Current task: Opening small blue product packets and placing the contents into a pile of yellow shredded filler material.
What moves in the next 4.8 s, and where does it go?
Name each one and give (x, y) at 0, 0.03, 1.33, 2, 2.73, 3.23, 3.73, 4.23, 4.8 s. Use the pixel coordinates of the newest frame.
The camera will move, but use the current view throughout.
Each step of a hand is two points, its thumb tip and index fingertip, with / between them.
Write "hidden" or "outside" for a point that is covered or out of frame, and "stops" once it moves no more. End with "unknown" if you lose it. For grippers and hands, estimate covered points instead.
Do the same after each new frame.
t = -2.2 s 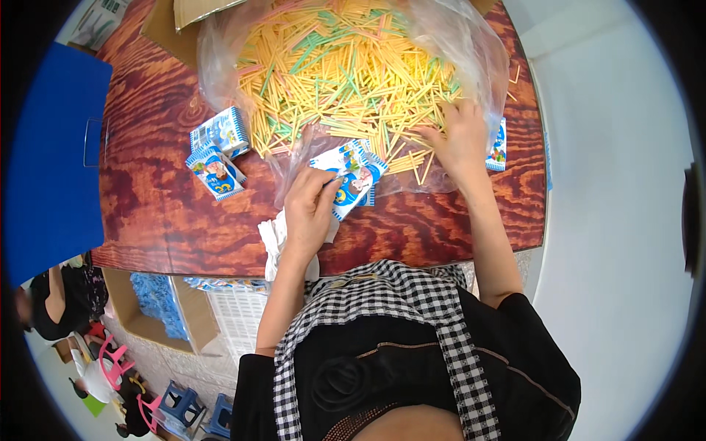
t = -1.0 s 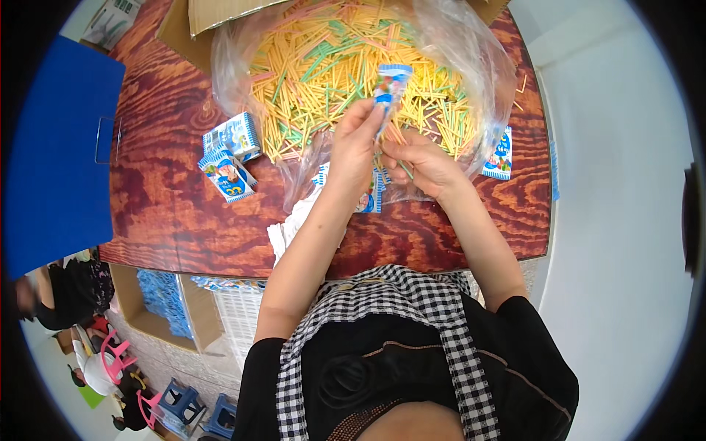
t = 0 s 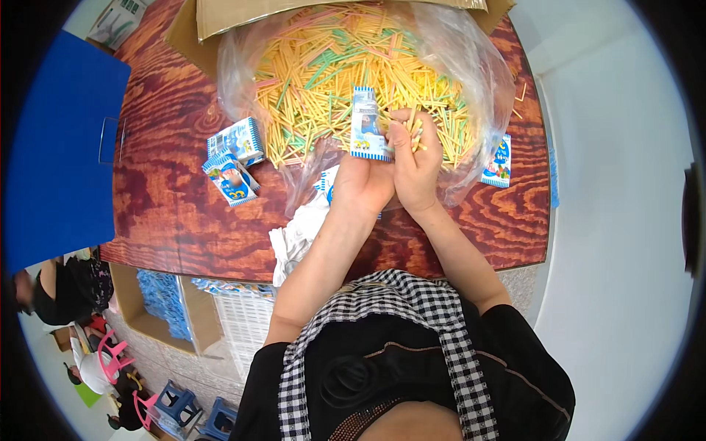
small blue and white candy packet: (367, 125) (367, 123) (384, 105) (378, 93) (345, 158) (415, 236) (399, 244) (310, 184) (318, 159)
bunch of thin yellow candy sticks: (406, 130) (406, 130) (387, 172) (413, 142) (403, 155) (402, 183) (388, 188) stops
left hand: (363, 128)/(376, 118) (362, 126)/(375, 117) (370, 117)/(377, 121) (366, 103)/(376, 104) (353, 175)/(366, 167) (392, 224)/(390, 219) (369, 230)/(368, 229) (295, 195)/(304, 192) (303, 174)/(313, 169)
right hand: (387, 131)/(391, 124) (388, 129)/(392, 123) (385, 179)/(373, 180) (399, 136)/(390, 135) (382, 155)/(378, 148) (380, 183)/(374, 166) (372, 187)/(365, 182) stops

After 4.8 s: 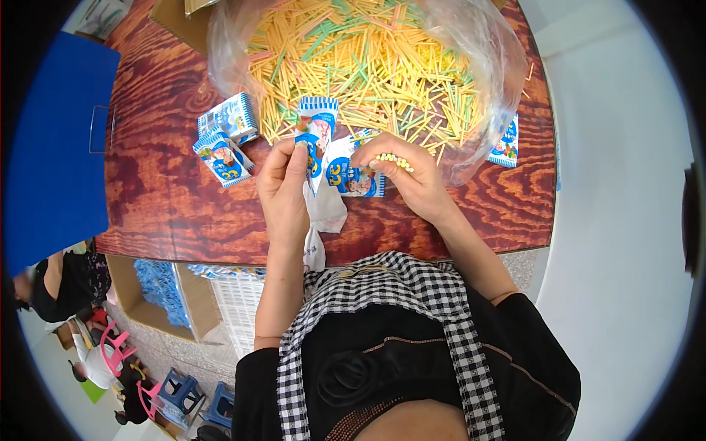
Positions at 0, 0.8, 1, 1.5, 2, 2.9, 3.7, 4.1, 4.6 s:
small blue and white candy packet: (316, 135) (298, 143) (294, 146) (373, 181) (372, 181) (321, 191) (231, 168) (228, 158) (224, 165)
bunch of thin yellow candy sticks: (393, 162) (392, 167) (391, 169) (401, 118) (400, 140) hidden hidden hidden hidden
left hand: (300, 151)/(310, 144) (287, 159)/(294, 152) (284, 162)/(291, 157) (353, 178)/(356, 175) (349, 178)/(349, 175) (325, 202)/(315, 167) (216, 165)/(215, 159) (214, 153)/(206, 149) (337, 165)/(332, 146)
right hand: (373, 162)/(363, 163) (371, 168)/(362, 169) (371, 169)/(361, 170) (412, 91)/(390, 105) (398, 122)/(375, 132) (341, 179)/(338, 174) (424, 158)/(396, 131) (414, 144)/(388, 124) (375, 160)/(387, 151)

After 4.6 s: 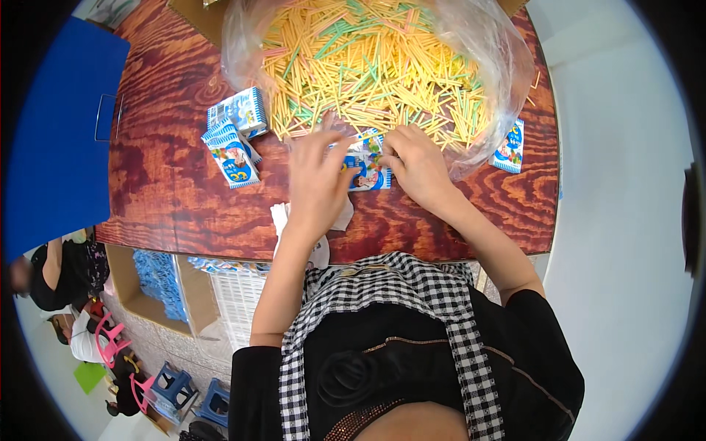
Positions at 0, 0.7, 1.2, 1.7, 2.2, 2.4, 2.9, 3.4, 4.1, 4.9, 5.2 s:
small blue and white candy packet: (364, 171) (361, 158) (358, 176) (354, 176) (375, 179) (372, 177) (361, 166) (355, 162) (348, 158) (376, 79) (358, 63)
bunch of thin yellow candy sticks: hidden hidden hidden hidden hidden hidden (442, 103) (448, 111) (457, 121) (418, 99) (406, 116)
left hand: (345, 163)/(341, 145) (342, 161)/(340, 154) (340, 176)/(336, 174) (338, 181)/(340, 177) (347, 178)/(348, 177) (343, 177)/(344, 175) (339, 169)/(341, 172) (327, 167)/(335, 162) (323, 164)/(331, 159) (377, 101)/(391, 90) (352, 91)/(362, 72)
right hand: (382, 160)/(394, 152) (367, 152)/(379, 147) (368, 166)/(382, 165) (422, 147)/(402, 129) (417, 140)/(401, 128) (419, 139)/(411, 129) (428, 93)/(428, 105) (430, 145)/(423, 134) (447, 118)/(439, 116) (409, 87)/(409, 72) (400, 102)/(394, 95)

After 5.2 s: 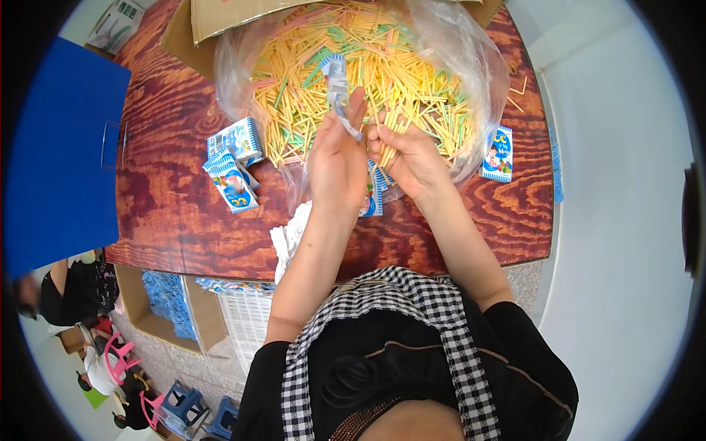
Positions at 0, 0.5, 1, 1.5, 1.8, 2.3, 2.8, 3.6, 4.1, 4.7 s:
small blue and white candy packet: (339, 94) (342, 102) (324, 122) (392, 164) (327, 152) (322, 157) (321, 171) (317, 176) (311, 175) (288, 164)
bunch of thin yellow candy sticks: (392, 138) (396, 124) (378, 138) (377, 145) (376, 149) (376, 162) (378, 164) (377, 170) stops
left hand: (338, 118)/(348, 99) (352, 118)/(359, 110) (324, 137)/(339, 118) (360, 162)/(365, 161) (331, 163)/(346, 149) (333, 169)/(344, 157) (325, 183)/(340, 182) (320, 191)/(337, 185) (317, 187)/(333, 185) (279, 183)/(288, 184)
right hand: (385, 125)/(379, 118) (379, 116)/(383, 109) (364, 132)/(357, 129) (374, 155)/(357, 149) (359, 146)/(354, 143) (360, 157)/(349, 151) (361, 160)/(349, 156) (357, 166)/(347, 161) (358, 163)/(348, 155) (354, 170)/(341, 168)

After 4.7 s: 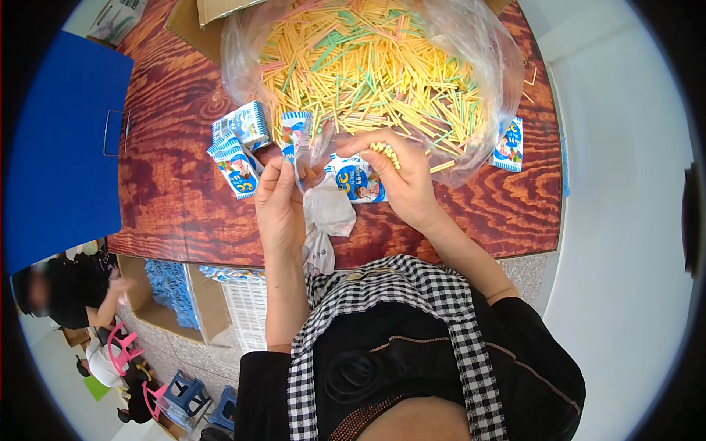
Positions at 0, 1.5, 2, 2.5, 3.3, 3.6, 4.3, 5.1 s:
small blue and white candy packet: (296, 147) (382, 177) (384, 185) (384, 184) (375, 190) (379, 181) (381, 191) (361, 202)
bunch of thin yellow candy sticks: (384, 154) (398, 119) (411, 139) (407, 150) (383, 172) hidden hidden hidden
left hand: (286, 166)/(296, 167) (363, 187)/(369, 176) (363, 188)/(366, 175) (364, 188)/(366, 174) (358, 190)/(359, 178) (359, 181)/(358, 167) (364, 187)/(365, 174) (347, 192)/(350, 175)
right hand: (365, 152)/(352, 150) (401, 98)/(385, 110) (406, 126)/(390, 136) (395, 151)/(380, 160) (394, 146)/(366, 142) (418, 113)/(397, 117) (418, 110)/(392, 120) (376, 189)/(372, 166)

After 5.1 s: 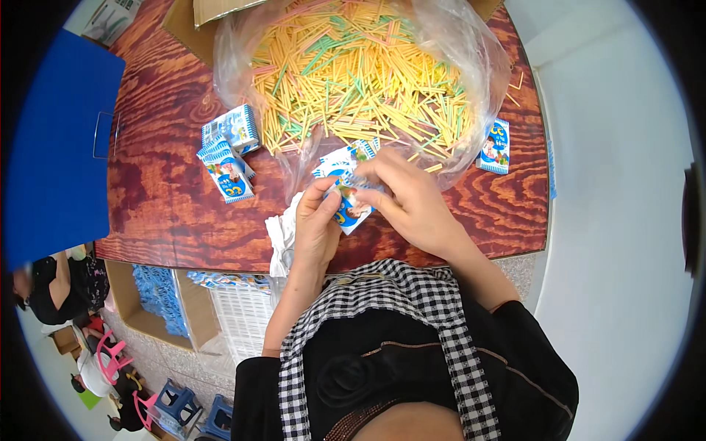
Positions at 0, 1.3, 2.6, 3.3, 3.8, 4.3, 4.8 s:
small blue and white candy packet: (351, 205) (343, 187) (225, 177) stops
small blue and white candy packet: hidden hidden (350, 186) (352, 173) (346, 174) (347, 171) (339, 167)
left hand: (336, 195)/(340, 179) (342, 194)/(344, 182) (207, 178)/(190, 175) (342, 178)/(336, 171) (338, 187)/(330, 164) (333, 175)/(331, 167) (322, 182)/(320, 175)
right hand: (366, 191)/(362, 169) (365, 178)/(362, 167) (367, 176)/(370, 161) (365, 172)/(373, 164) (367, 168)/(368, 162) (365, 154)/(367, 149) (363, 164)/(366, 156)

